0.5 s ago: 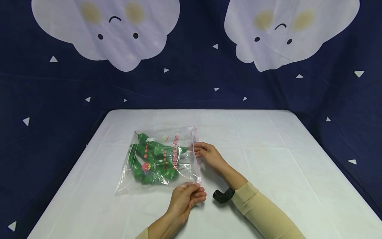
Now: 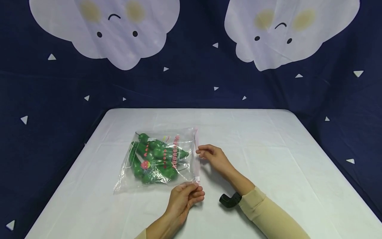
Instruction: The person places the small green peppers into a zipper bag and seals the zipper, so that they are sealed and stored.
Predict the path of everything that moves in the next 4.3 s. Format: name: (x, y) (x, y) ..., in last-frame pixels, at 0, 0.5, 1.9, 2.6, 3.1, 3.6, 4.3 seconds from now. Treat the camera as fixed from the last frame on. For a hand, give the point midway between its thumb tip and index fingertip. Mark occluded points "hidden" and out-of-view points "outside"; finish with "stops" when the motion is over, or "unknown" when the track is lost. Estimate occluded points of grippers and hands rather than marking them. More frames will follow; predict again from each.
right hand: (200, 152) (203, 179) (198, 172) (197, 161) (197, 152) (198, 140) (200, 132)

